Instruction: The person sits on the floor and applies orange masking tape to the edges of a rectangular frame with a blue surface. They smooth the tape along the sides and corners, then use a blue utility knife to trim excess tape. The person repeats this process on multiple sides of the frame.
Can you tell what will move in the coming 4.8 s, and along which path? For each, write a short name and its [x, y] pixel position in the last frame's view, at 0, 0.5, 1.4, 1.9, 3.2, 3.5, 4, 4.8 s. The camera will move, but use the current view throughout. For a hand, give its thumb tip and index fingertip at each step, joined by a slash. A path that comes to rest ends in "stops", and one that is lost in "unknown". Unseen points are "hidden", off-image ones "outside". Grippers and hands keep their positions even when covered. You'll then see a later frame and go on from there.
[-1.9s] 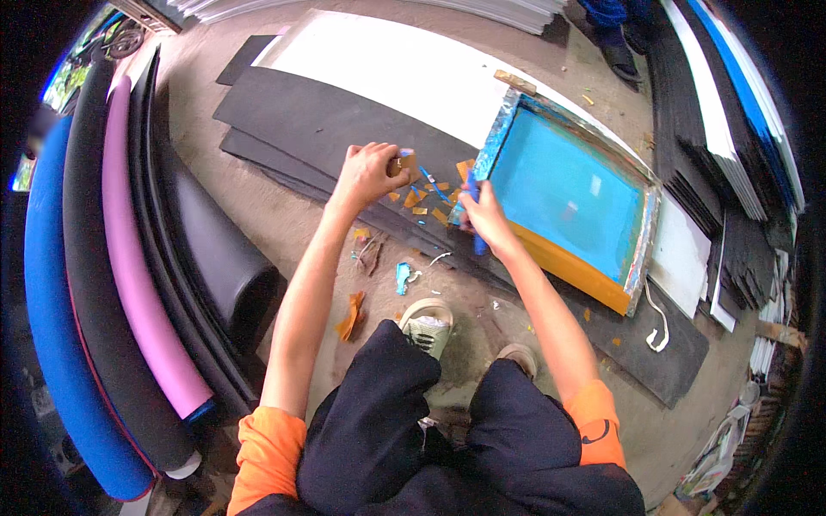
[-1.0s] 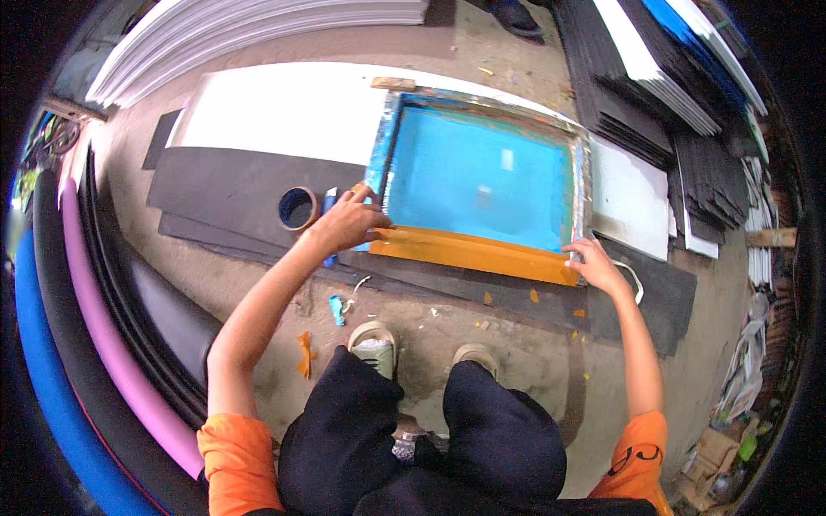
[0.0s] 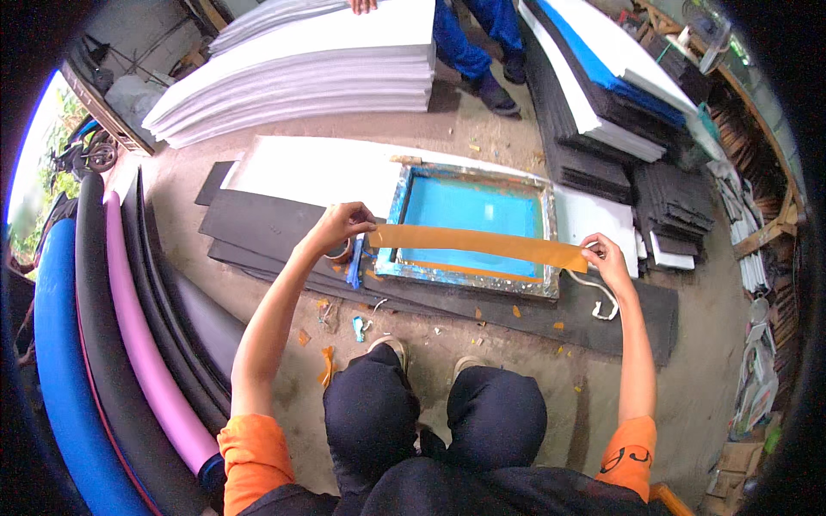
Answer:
cut strip of orange tape: [478, 241] [512, 217] [474, 262] [471, 269] [465, 278] stops
left hand: [375, 227]/[372, 218] [362, 185]/[358, 178] [396, 252]/[393, 247] [395, 254]/[396, 255] [396, 258]/[396, 259] [398, 265]/[397, 263] [399, 262]/[400, 253] [424, 294]/[449, 255]
right hand: [587, 256]/[589, 243] [637, 218]/[637, 216] [559, 275]/[562, 273] [552, 283]/[555, 280] [552, 293]/[552, 290] [552, 293]/[552, 289] [549, 289]/[550, 283] [492, 302]/[488, 283]

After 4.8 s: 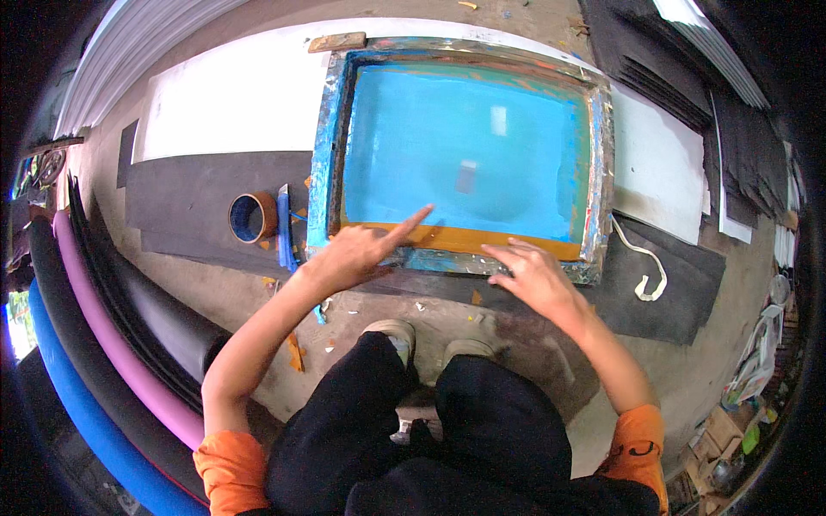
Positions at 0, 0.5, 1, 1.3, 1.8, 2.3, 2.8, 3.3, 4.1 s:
left hand: [388, 276]/[422, 208] [335, 266]/[361, 222] [377, 261]/[385, 223] [404, 264]/[417, 239] [373, 282]/[391, 252] [393, 272]/[376, 222] [376, 260]/[374, 236] [559, 250]/[544, 248] [564, 252]/[569, 239]
right hand: [494, 282]/[491, 249] [578, 287]/[573, 260] [516, 270]/[512, 235] [444, 259]/[437, 239] [466, 278]/[450, 251] [398, 265]/[397, 229] [540, 267]/[546, 237] [606, 238]/[614, 214] [603, 236]/[605, 213]

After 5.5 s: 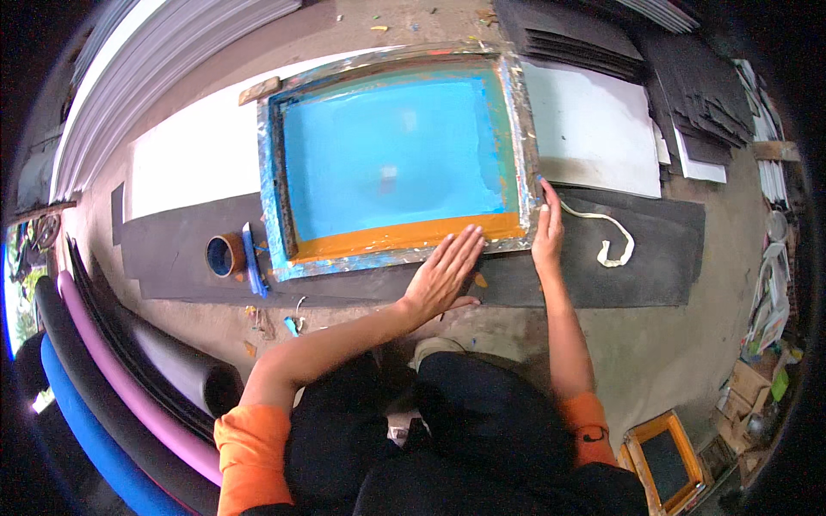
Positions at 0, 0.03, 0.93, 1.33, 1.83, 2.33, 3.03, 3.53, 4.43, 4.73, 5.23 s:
roll of orange tape: [226, 254] [226, 254] [226, 254] [226, 254] [218, 256] [118, 425] [145, 423] [210, 288] [390, 388] [292, 318] [226, 278]
left hand: [475, 304]/[475, 239] [468, 307]/[462, 241] [313, 254]/[268, 249] [290, 256]/[276, 247] [217, 275]/[211, 264] [126, 447]/[94, 437] [133, 437]/[116, 432] [195, 272]/[190, 266] [412, 420]/[371, 367] [318, 346]/[279, 303] [230, 272]/[223, 273]
right hand: [549, 205]/[546, 183] [550, 205]/[548, 183] [347, 267]/[329, 237] [312, 265]/[299, 245] [257, 264]/[224, 236] [155, 429]/[89, 414] [182, 425]/[121, 418] [232, 332]/[190, 267] [492, 363]/[517, 349] [597, 274]/[605, 259] [553, 227]/[556, 224]

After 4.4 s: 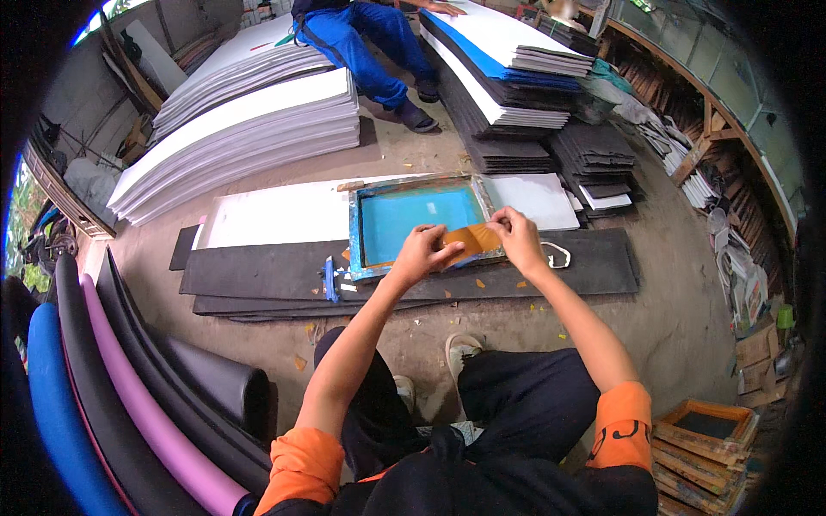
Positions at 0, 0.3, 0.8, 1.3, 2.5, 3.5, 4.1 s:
roll of orange tape: [452, 245] [399, 241] [332, 260] [338, 272] [312, 276] [320, 285] [321, 285]
left hand: [464, 246]/[442, 243] [417, 241]/[390, 240] [342, 250]/[328, 260] [348, 262]/[334, 271] [321, 260]/[314, 273] [334, 275]/[321, 281] [333, 275]/[323, 278]
right hand: [488, 225]/[495, 222] [521, 212]/[524, 211] [513, 243]/[514, 242] [504, 259]/[520, 250] [509, 262]/[523, 250] [510, 257]/[523, 248] [512, 252]/[522, 238]

